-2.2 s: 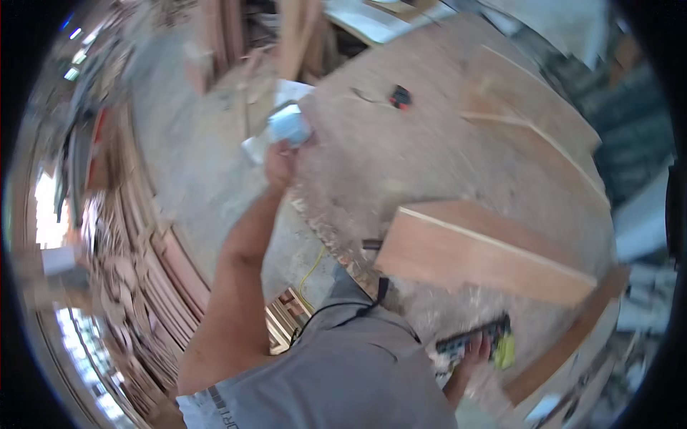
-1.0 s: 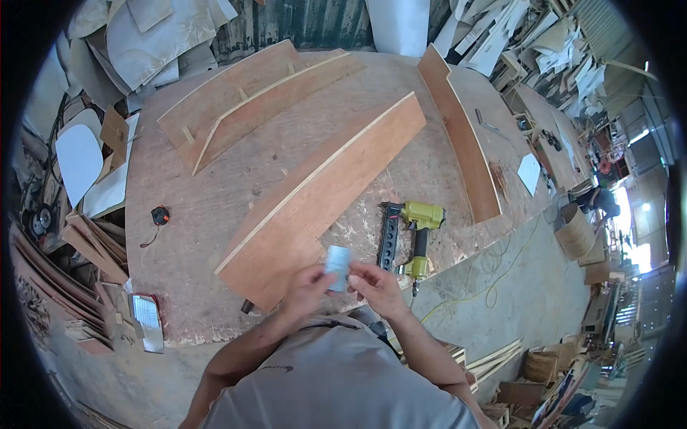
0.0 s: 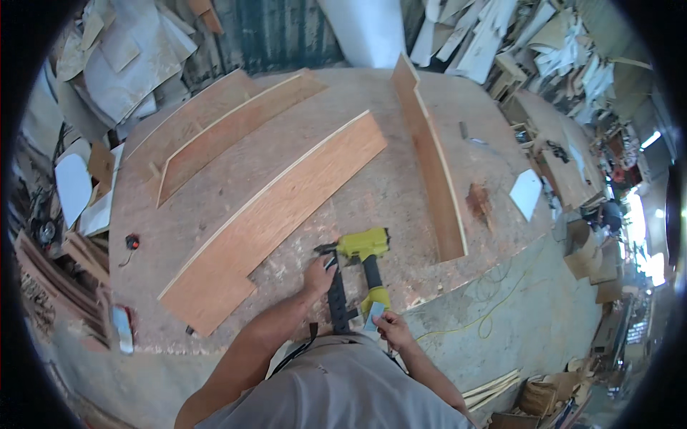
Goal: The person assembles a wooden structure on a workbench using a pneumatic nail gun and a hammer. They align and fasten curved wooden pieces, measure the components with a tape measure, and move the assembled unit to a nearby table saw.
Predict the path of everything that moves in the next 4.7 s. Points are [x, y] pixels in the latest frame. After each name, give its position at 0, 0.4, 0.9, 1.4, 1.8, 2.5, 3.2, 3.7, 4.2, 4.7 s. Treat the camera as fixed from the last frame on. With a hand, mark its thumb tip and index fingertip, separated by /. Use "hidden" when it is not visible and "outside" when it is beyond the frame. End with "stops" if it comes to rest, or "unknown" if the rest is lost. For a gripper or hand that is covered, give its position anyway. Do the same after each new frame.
yellow-green pneumatic nail gun: [360, 266] [358, 258] [351, 266] [346, 261] [343, 259] [358, 251] [351, 253] [348, 260] [342, 259] [345, 254]
silver nail strip: [375, 315] [373, 296] [430, 274] [359, 265] [351, 277] [324, 259] [327, 253] stops
silver nail strip: [330, 262] [328, 308] [342, 312] [340, 323] [338, 323] [318, 313] [337, 300] [349, 277] [350, 273] [329, 268]
left hand: [335, 267]/[328, 255] [337, 324]/[324, 310] [347, 322]/[339, 310] [342, 328]/[335, 319] [340, 329]/[336, 316] [328, 326]/[318, 313] [332, 321]/[323, 308] [339, 324]/[332, 311] [345, 322]/[338, 307] [344, 319]/[336, 305]
right hand: [373, 317]/[377, 323] [373, 295]/[374, 303] [427, 274]/[427, 276] [360, 265]/[360, 263] [351, 276]/[356, 279] [315, 281]/[335, 270] [341, 298]/[343, 286] [346, 267]/[347, 267] [342, 265]/[349, 266] [328, 290]/[328, 277]

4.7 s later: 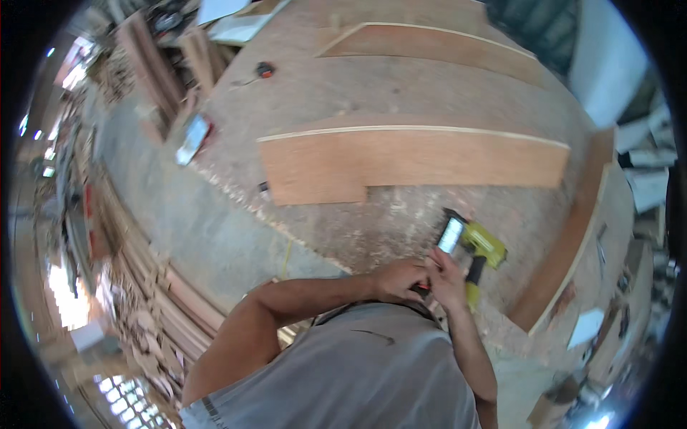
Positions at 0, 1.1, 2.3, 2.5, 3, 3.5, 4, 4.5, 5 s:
yellow-green pneumatic nail gun: [470, 249] [504, 262] [506, 261] [506, 261] [506, 261] [510, 268] [585, 285] [592, 252] [591, 245]
curved L-shaped plywood assembly: [408, 156] [408, 156] [437, 175] [417, 179] [417, 159] stops
left hand: [419, 300]/[424, 283] [483, 383]/[498, 382] [407, 187]/[413, 157] [491, 223]/[508, 185] [503, 209]/[519, 183] [506, 214]/[523, 189] [506, 215]/[523, 191] [507, 210]/[523, 185] [508, 209]/[523, 185]
right hand: [429, 264]/[436, 251] [511, 270]/[513, 268] [576, 180]/[573, 184] [565, 199]/[561, 200] [533, 266]/[532, 267] [504, 276]/[503, 274] [574, 299]/[578, 289] [587, 267]/[588, 258] [587, 261]/[587, 254]

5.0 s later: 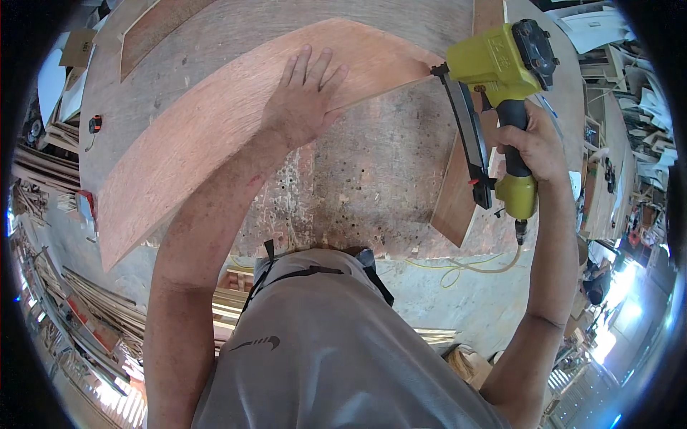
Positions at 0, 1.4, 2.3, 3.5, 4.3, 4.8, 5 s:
yellow-green pneumatic nail gun: [499, 105] [477, 110] [458, 116] [446, 135] [417, 150] [397, 141] [392, 139]
curved L-shaped plywood assembly: [247, 109] [240, 115] [229, 124] [241, 119] [234, 119] [224, 126] [222, 127]
left hand: [339, 107]/[344, 66] [340, 106]/[344, 65] [332, 80]/[330, 53] [214, 87]/[188, 69] [152, 127]/[143, 135] stops
right hand: [502, 133]/[500, 120] [476, 140]/[479, 122] [459, 151]/[460, 129] [440, 160]/[443, 139] [416, 173]/[421, 148] [398, 167]/[400, 137] [394, 167]/[396, 136]

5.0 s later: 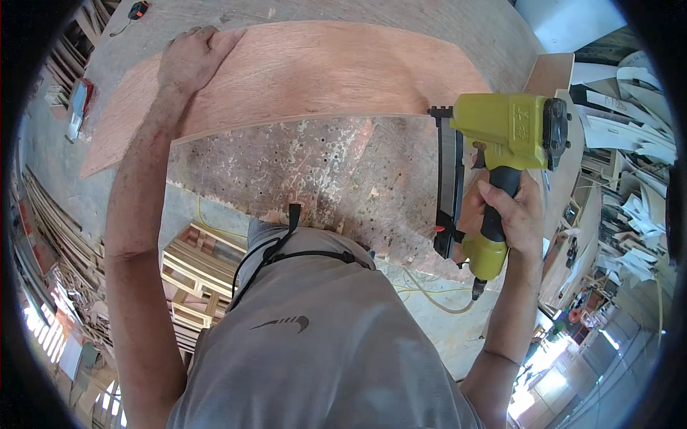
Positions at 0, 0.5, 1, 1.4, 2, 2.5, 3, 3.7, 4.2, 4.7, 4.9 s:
yellow-green pneumatic nail gun: [494, 168] [501, 168] [479, 176] [470, 173] [468, 174] [442, 179] [429, 180] [428, 232] [402, 225] stops
curved L-shaped plywood assembly: [295, 75] [294, 77] [281, 79] [279, 79] [279, 78] [273, 80] [271, 80] [311, 81] [318, 70] [277, 77] [260, 83]
left hand: [238, 36]/[212, 37] [239, 37]/[214, 35] [243, 38]/[216, 32] [242, 40]/[216, 34] [242, 39]/[215, 32] [245, 38]/[218, 34] [243, 38]/[215, 35] [248, 27]/[228, 30] [266, 58]/[259, 35] [259, 57]/[263, 45] [268, 57]/[271, 43]
right hand: [485, 187]/[488, 166] [493, 182]/[495, 166] [471, 198]/[476, 171] [461, 197]/[469, 170] [458, 194]/[466, 168] [433, 202]/[445, 173] [418, 200]/[429, 174] [424, 237]/[428, 232] [394, 225]/[403, 221] [437, 146]/[437, 146] [393, 107]/[378, 115]

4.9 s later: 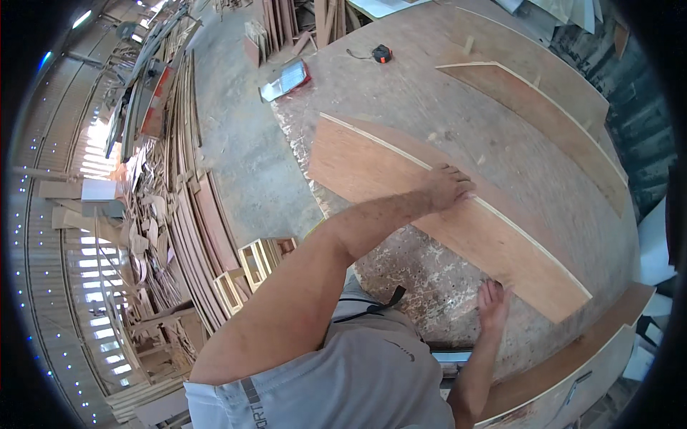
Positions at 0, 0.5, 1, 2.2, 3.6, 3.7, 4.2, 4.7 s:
curved L-shaped plywood assembly: [440, 204] [465, 210] [523, 266] [514, 303] [511, 298] [509, 310] [503, 370] [498, 375]
dark claw hammer: hidden hidden [377, 182] [423, 358] [372, 364] [368, 373] outside outside
left hand: [464, 199]/[472, 188] [341, 138]/[334, 146] [429, 271]/[430, 275] [396, 322]/[409, 314] [481, 303]/[487, 273] [487, 294]/[489, 279] [468, 363]/[492, 350] [467, 394]/[497, 383]
right hand: [511, 288]/[497, 285] [536, 267]/[524, 262] [475, 308]/[468, 301] [430, 342]/[442, 336] [385, 349]/[389, 350] [382, 353]/[388, 356] [402, 416]/[401, 417] [402, 415]/[403, 414]

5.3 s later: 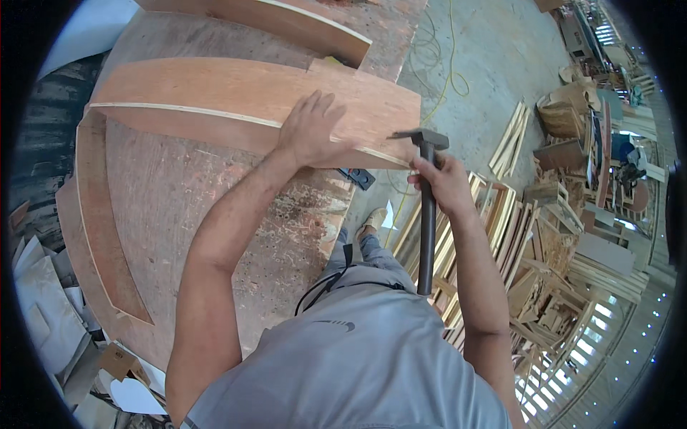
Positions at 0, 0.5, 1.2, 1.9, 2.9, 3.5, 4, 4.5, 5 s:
curved L-shaped plywood assembly: [258, 113] [249, 114] [238, 116] [235, 118] [248, 117] [225, 107] [209, 120] [200, 127] [200, 129]
dark claw hammer: [427, 198] [426, 193] [417, 193] [428, 208] [235, 240] [234, 246] stops
right hand: [418, 157]/[417, 166] [414, 153]/[411, 164] [412, 151]/[410, 162] [419, 169]/[417, 177] [387, 149]/[387, 141] [371, 139]/[378, 138] [376, 143]/[381, 137] [385, 131]/[390, 123] [382, 121]/[391, 125]

